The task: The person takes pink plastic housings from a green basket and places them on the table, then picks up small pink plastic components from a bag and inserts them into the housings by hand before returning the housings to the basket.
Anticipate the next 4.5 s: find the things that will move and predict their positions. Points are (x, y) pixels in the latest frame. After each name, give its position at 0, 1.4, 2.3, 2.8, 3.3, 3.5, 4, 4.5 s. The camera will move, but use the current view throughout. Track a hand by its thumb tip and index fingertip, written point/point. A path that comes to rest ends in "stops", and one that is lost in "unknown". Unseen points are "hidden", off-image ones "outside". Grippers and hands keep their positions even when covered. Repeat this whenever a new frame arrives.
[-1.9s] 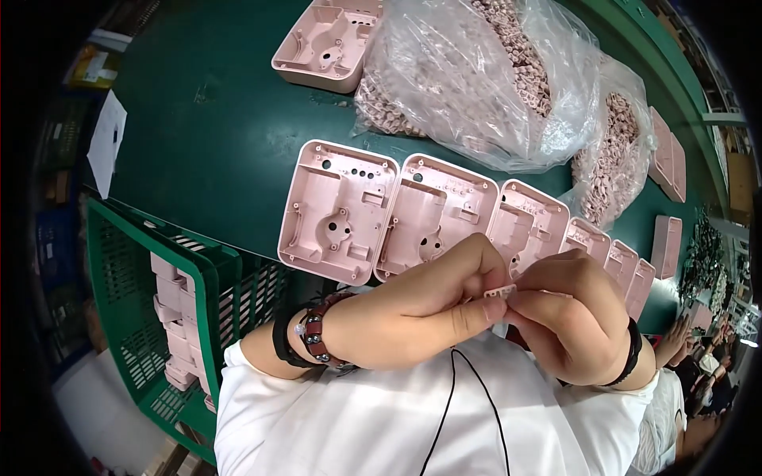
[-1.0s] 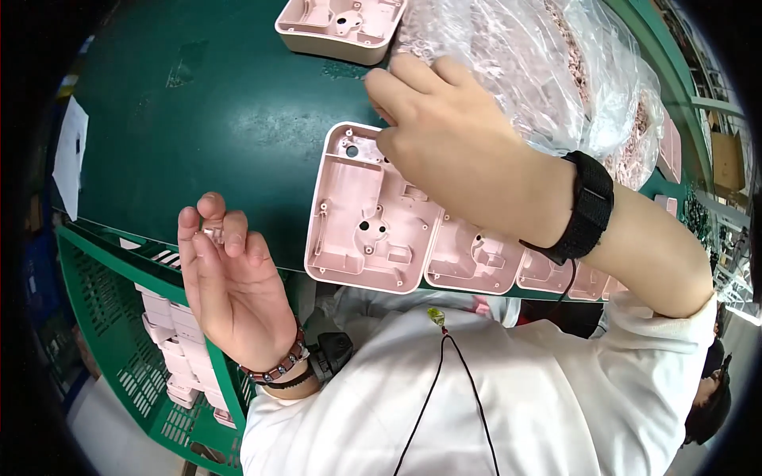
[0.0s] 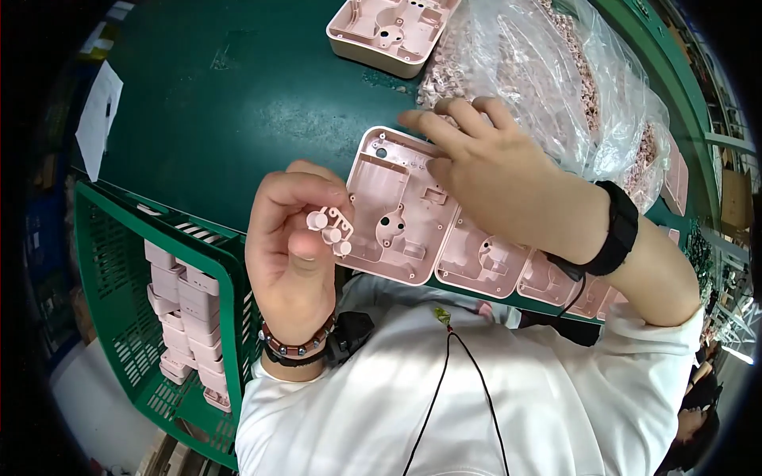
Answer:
pink three-button strip: (330, 230) (340, 163) hidden hidden hidden hidden hidden hidden
left hand: (301, 251)/(337, 192) (360, 186)/(308, 169) (175, 137)/(190, 117) (182, 134)/(192, 122) (195, 139)/(199, 131) (212, 149)/(216, 141) (279, 189)/(275, 155) (639, 319)/(628, 241)
right hand: (457, 181)/(452, 170) (387, 162)/(382, 144) (437, 4)/outside (428, 2)/(422, 0) (437, 6)/(430, 4) (448, 3)/(435, 2) (643, 66)/(631, 46) unknown

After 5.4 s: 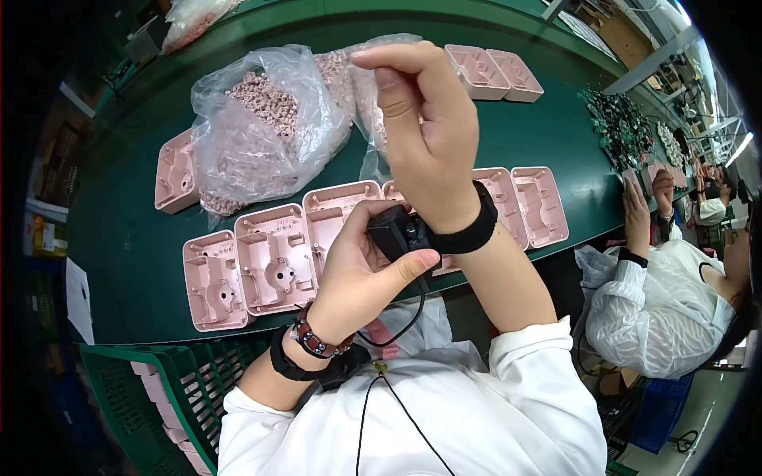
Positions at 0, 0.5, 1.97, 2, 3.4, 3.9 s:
handful of small pink buttons: hidden hidden (424, 17) (437, 19) hidden (408, 263)
left hand: (433, 252)/(404, 202) (229, 258)/(234, 239) (465, 249)/(423, 169) (473, 266)/(425, 178) (405, 202)/(439, 200) (394, 199)/(423, 217)
right hand: (377, 71)/(370, 48) (395, 135)/(385, 108) outside outside (388, 263)/(377, 241) (430, 234)/(446, 198)

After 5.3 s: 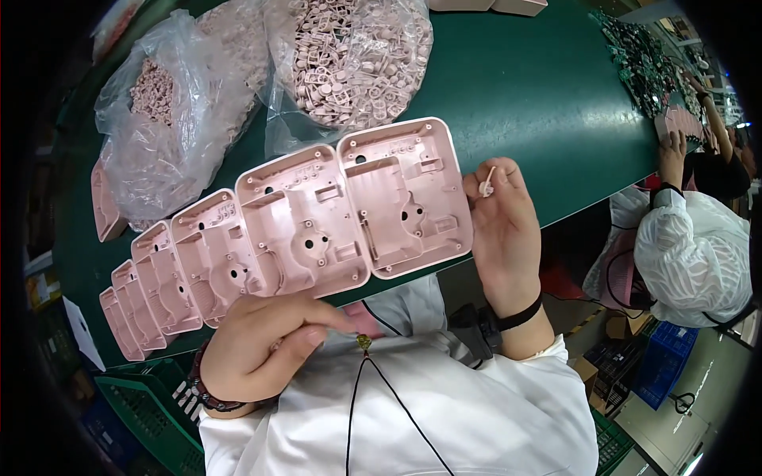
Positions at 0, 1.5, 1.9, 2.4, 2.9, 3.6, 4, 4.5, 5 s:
handful of small pink buttons: hidden hidden (266, 280) (222, 289) hidden hidden hidden (190, 310) hidden
small pink button with tab: (486, 186) (352, 162) hidden hidden hidden hidden hidden hidden hidden
small pink button with tab: hidden hidden hidden (228, 314) (236, 302) (235, 230) (237, 199) (185, 224) hidden
left hand: (329, 347)/(345, 330) (361, 290)/(360, 241) (243, 321)/(303, 200) (167, 310)/(252, 209) (271, 319)/(267, 300) (281, 311)/(267, 270) (282, 309)/(271, 270) (144, 339)/(225, 231) (191, 327)/(210, 272)
right hand: (500, 171)/(492, 172) (378, 164)/(366, 159) (326, 290)/(301, 259) (251, 317)/(240, 297) (287, 312)/(263, 292) (277, 184)/(259, 176) (277, 190)/(274, 182) (243, 318)/(219, 299) (210, 310)/(190, 288)

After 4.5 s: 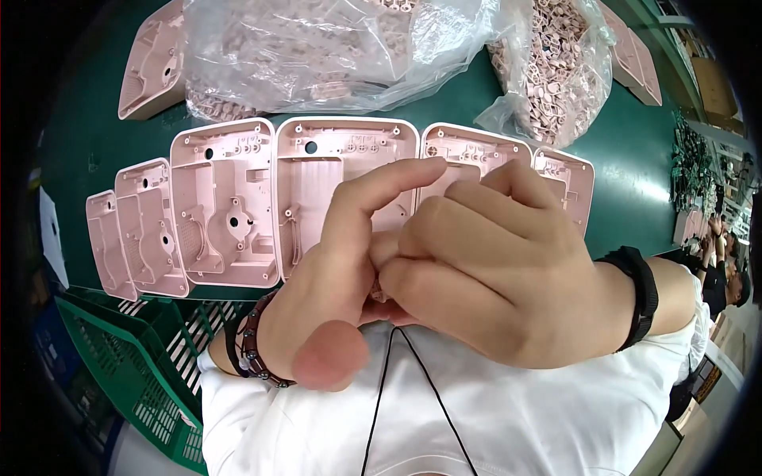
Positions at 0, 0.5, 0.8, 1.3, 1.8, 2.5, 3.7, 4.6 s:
pink plastic housing: (225, 203) (225, 203) (225, 203) (225, 203) (225, 203) (225, 203) (225, 203) (193, 193)
handful of small pink buttons: (379, 292) hidden hidden hidden (210, 259) (169, 312) hidden hidden
small pink button with tab: hidden (387, 279) (335, 295) hidden hidden hidden hidden hidden
left hand: (328, 367)/(398, 177) (378, 320)/(390, 230) (347, 316)/(352, 274) (301, 246)/(279, 195) (266, 303)/(255, 178) (225, 345)/(174, 214) (223, 252)/(200, 227) (183, 226)/(178, 211)
right hand: (423, 305)/(417, 277) (400, 293)/(409, 256) (367, 321)/(354, 297) (337, 154)/(339, 145) (304, 213)/(280, 185) (240, 311)/(214, 282) (224, 159)/(227, 153) (566, 237)/(597, 211)

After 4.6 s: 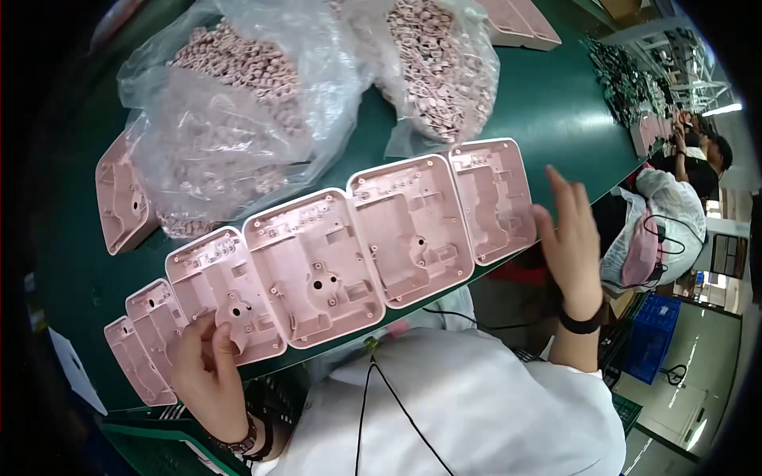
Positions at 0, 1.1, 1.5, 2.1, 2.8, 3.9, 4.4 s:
pink plastic housing: (132, 363) (132, 363) (132, 363) (132, 363) (156, 349) (354, 285) (342, 281)
pink plastic housing: (158, 330) (158, 330) (158, 330) (158, 330) (205, 314) (447, 226) (437, 225)
pink plastic housing: (224, 295) (484, 169) (520, 212) (511, 190) (521, 182) stops
pink plastic housing: (313, 268) (544, 166) (567, 159) stops
pink plastic housing: (411, 231) (581, 142) (590, 139) stops
pink plastic housing: (494, 200) (607, 127) stops
pink plastic housing: (124, 194) (124, 194) (124, 194) (124, 194) (124, 194) (127, 204) (205, 327)
left hand: (223, 328)/(213, 317) (529, 241)/(523, 201) (487, 292)/(501, 268) (326, 290)/(368, 243) (161, 356)/(136, 343) (142, 244)/(131, 236) (237, 385)/(233, 380)
right hand: (541, 204)/(554, 171) (614, 128)/(608, 127) (534, 274)/(538, 241) (531, 242)/(533, 217) (404, 362)/(385, 354) (419, 337)/(409, 294) (415, 332)/(401, 300)

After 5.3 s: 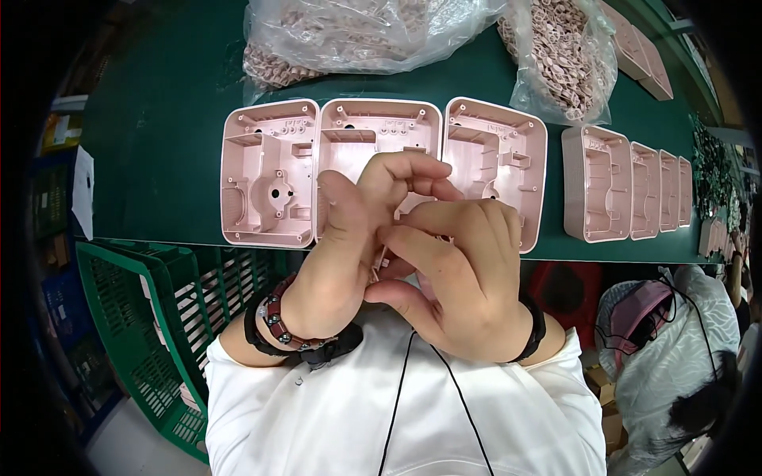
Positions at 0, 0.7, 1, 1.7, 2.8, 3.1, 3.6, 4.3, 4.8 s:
pink plastic housing: (494, 173) (494, 173) (494, 173) (460, 201) (439, 150) (439, 150) (439, 150) (439, 150) hidden
handful of small pink buttons: (380, 262) hidden hidden hidden (330, 192) (340, 202) hidden hidden (196, 185)
small pink button with tab: hidden (479, 262) (490, 272) (478, 149) (393, 105) (393, 105) (393, 105) hidden hidden
left hand: (314, 154)/(438, 178) (479, 290)/(454, 265) (481, 300)/(454, 288) (403, 279)/(391, 236) (170, 229)/(339, 85) (203, 240)/(392, 127) (362, 263)/(351, 220) (299, 194)/(276, 166) (131, 193)/(198, 116)
right hand: (374, 292)/(384, 236) (465, 286)/(490, 265) (461, 298)/(484, 278) (502, 172)/(506, 161) (361, 251)/(366, 207) (392, 252)/(395, 219) (372, 261)/(381, 238) (343, 131)/(339, 126) (275, 178)/(247, 160)

